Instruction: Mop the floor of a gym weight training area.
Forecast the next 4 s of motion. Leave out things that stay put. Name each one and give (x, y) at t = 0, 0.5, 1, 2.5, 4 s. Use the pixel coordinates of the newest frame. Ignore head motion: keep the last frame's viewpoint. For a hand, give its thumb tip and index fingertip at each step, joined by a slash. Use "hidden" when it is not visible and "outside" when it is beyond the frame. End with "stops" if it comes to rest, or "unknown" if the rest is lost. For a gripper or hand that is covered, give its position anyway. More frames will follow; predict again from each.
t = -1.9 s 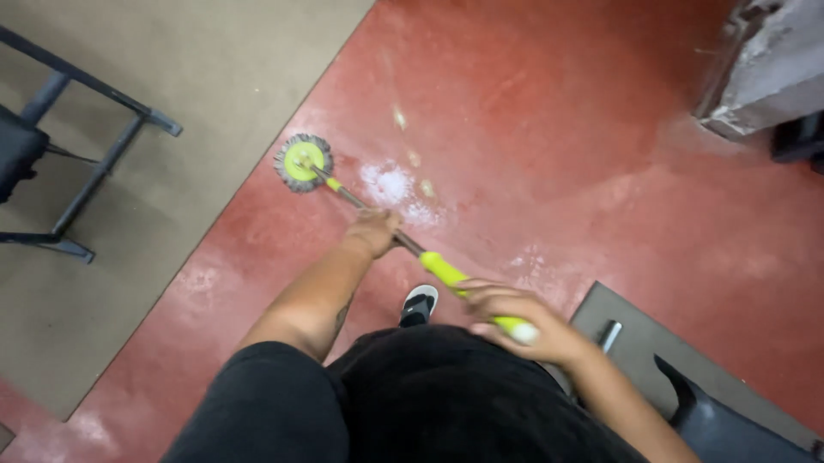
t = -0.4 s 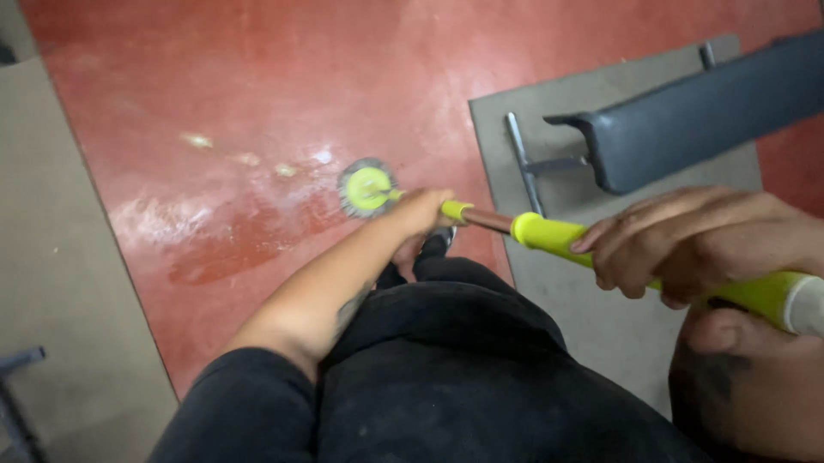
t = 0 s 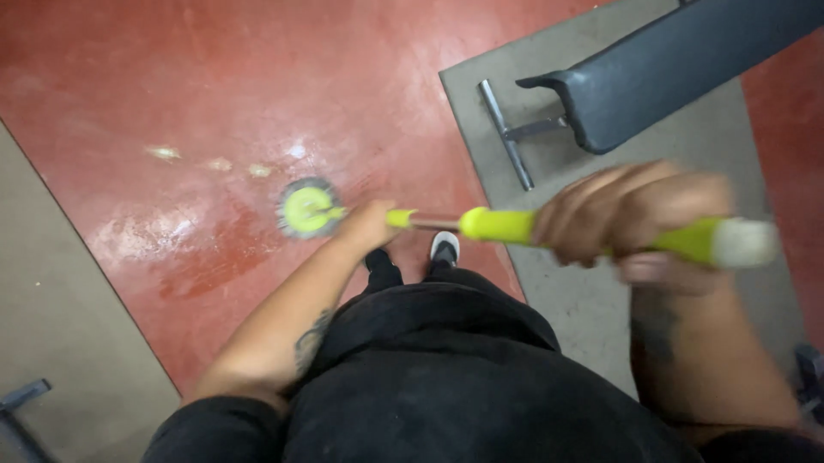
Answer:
lime-green spin mop: (400, 219) (386, 248) (571, 185) (577, 256) (340, 417)
left hand: (405, 227)/(395, 216) (373, 244)/(372, 238) (533, 182)/(526, 170) (538, 242)/(529, 235) (366, 362)/(364, 360)
right hand: (622, 270)/(632, 271) (574, 315)/(577, 313) (797, 306)/(797, 287) outside outside

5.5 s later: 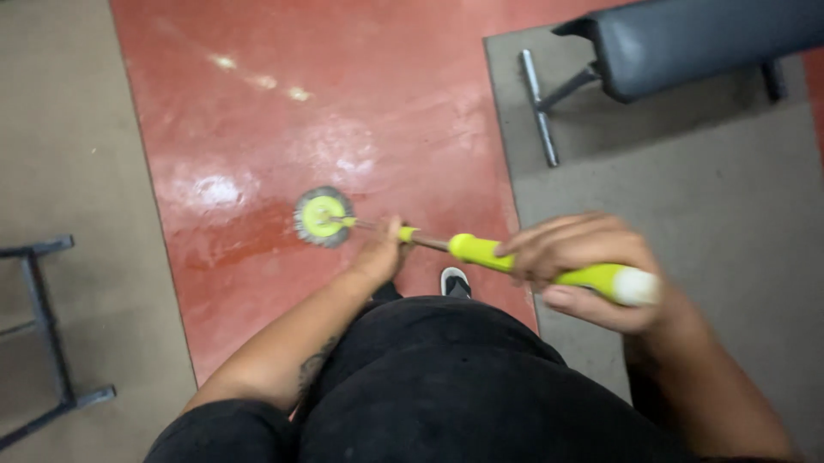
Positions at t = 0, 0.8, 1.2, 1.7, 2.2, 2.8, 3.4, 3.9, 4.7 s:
lime-green spin mop: (407, 234) (642, 258) (553, 261) (433, 292) (513, 300) (295, 342) (357, 415) (354, 423) (443, 412)
left hand: (411, 245)/(403, 226) (607, 272)/(599, 253) (538, 260)/(528, 252) (405, 277)/(402, 272) (517, 297)/(502, 285) (330, 332)/(313, 319) (389, 384)/(379, 369) (381, 386)/(374, 376) (430, 366)/(432, 356)
right hand: (548, 300)/(547, 296) outside outside/(807, 311) (587, 345)/(583, 342) (739, 362)/(723, 366) (395, 387)/(389, 383) outside outside outside

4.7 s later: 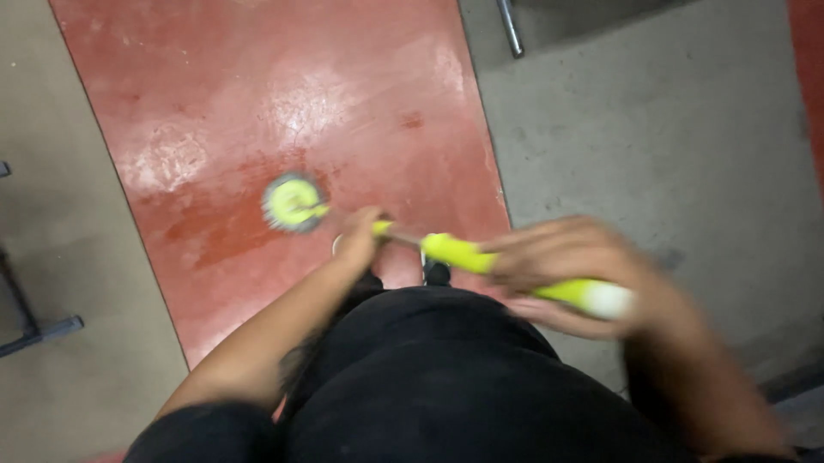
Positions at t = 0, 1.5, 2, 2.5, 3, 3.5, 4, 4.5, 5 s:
lime-green spin mop: (382, 229) (435, 252) (410, 286) (227, 335) (319, 355) (263, 350) (308, 314) (438, 294) (358, 304)
left hand: (386, 232)/(386, 220) (428, 240)/(414, 226) (414, 278)/(407, 259) (287, 305)/(272, 289) (396, 320)/(386, 312) (329, 317)/(322, 312) (361, 275)/(347, 270) (500, 283)/(488, 273) (405, 288)/(400, 282)
right hand: (513, 311)/(505, 300) (608, 287)/(599, 292) (571, 332)/(549, 325) (322, 385)/(302, 382) (471, 407)/(438, 366) (377, 400)/(340, 369) (425, 338)/(397, 295) (624, 318)/(576, 300) (479, 321)/(452, 315)

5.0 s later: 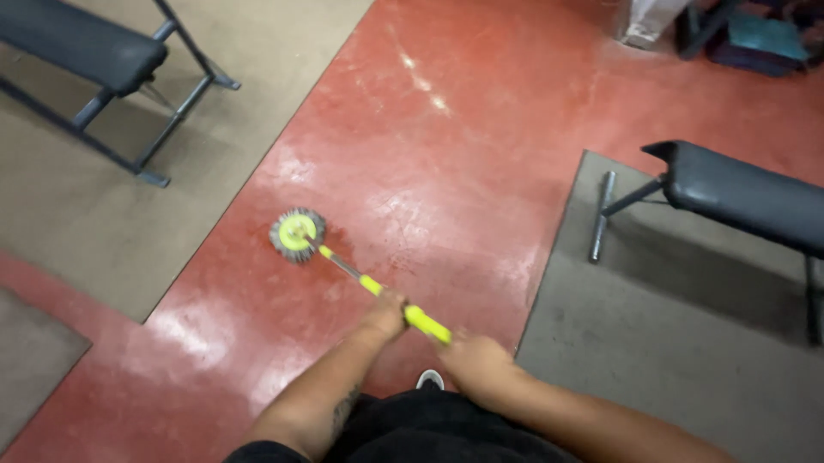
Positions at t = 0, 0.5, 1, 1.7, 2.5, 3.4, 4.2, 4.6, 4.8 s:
lime-green spin mop: (371, 284) (384, 297) (322, 279) (339, 321) (300, 303) (259, 352) (215, 414) (167, 400) (133, 390)
left hand: (406, 316)/(405, 310) (456, 340)/(435, 318) (386, 305)/(387, 299) (444, 355)/(427, 335) (382, 313)/(377, 303) (366, 354)/(363, 337) (321, 425)/(322, 404) (274, 403)/(273, 385) (227, 385)/(219, 359)
right hand: (453, 357)/(436, 337) (501, 361)/(469, 341) (403, 329)/(402, 322) (480, 377)/(439, 347) (410, 339)/(388, 328) (356, 407)/(359, 380) outside/(302, 461) outside/(250, 446) (212, 449)/(218, 433)

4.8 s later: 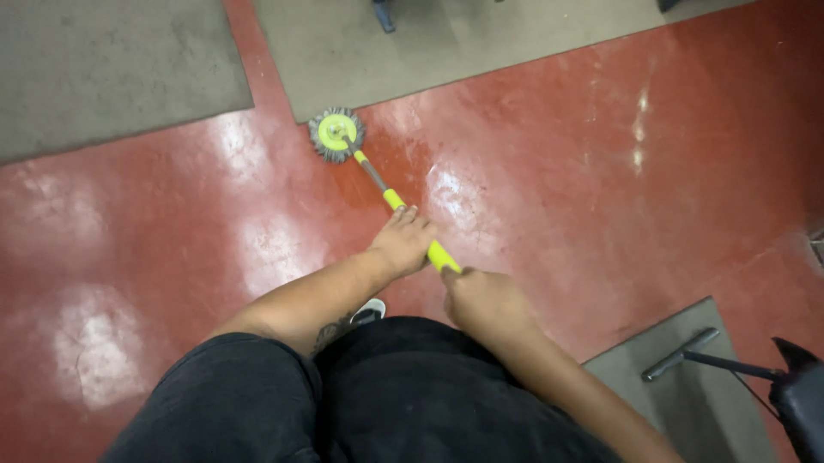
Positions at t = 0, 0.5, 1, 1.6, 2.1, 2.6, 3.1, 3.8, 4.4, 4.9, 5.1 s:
lime-green spin mop: (394, 201) (428, 257) (398, 214) (512, 300) (579, 374) (501, 346) (455, 321) (410, 375) (382, 382) outside outside
left hand: (431, 248)/(439, 226) (479, 330)/(482, 310) (422, 273)/(428, 249) (513, 365)/(533, 340) (531, 434)/(554, 425) (431, 402)/(450, 400) (376, 384)/(396, 388) (335, 434)/(361, 432) (333, 404)/(353, 408) outside outside
right hand: (456, 297)/(453, 286) (527, 386)/(517, 355) (457, 317)/(452, 301) outside/(574, 411) outside (419, 457)/(441, 429) (345, 421)/(381, 408) outside outside/(282, 459) outside outside

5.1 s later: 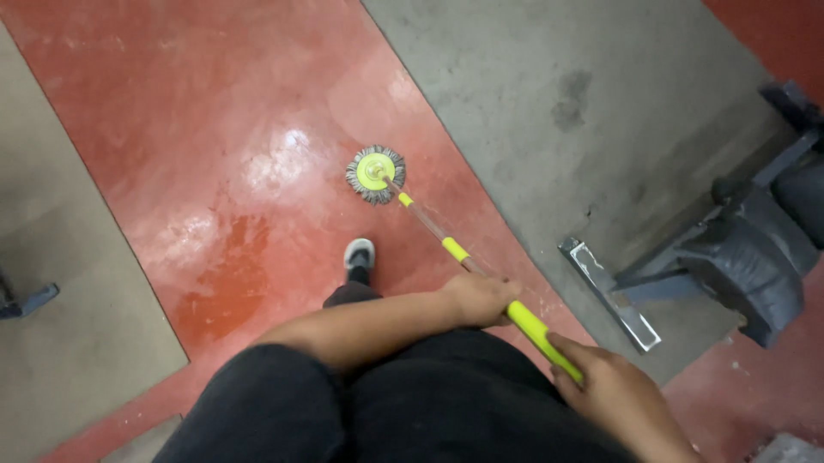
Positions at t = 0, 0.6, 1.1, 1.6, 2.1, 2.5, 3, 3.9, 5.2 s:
lime-green spin mop: (455, 250) (390, 116) (450, 158) (425, 86) (551, 226) (509, 174) (463, 120) (476, 210) (374, 248)
left hand: (507, 318)/(507, 300) (436, 161)/(433, 146) (503, 226)/(511, 211) (465, 136)/(458, 122) (609, 303)/(616, 292) (556, 239)/(559, 231) (488, 186)/(499, 157) (528, 247)/(531, 242) (438, 277)/(435, 260)
right hand: (550, 370)/(548, 331) (460, 180)/(457, 163) (548, 262)/(545, 224) (482, 136)/(481, 141) (675, 348)/(670, 318) (598, 272)/(595, 241) (529, 202)/(519, 187) (594, 299)/(571, 270) (477, 309)/(457, 289)

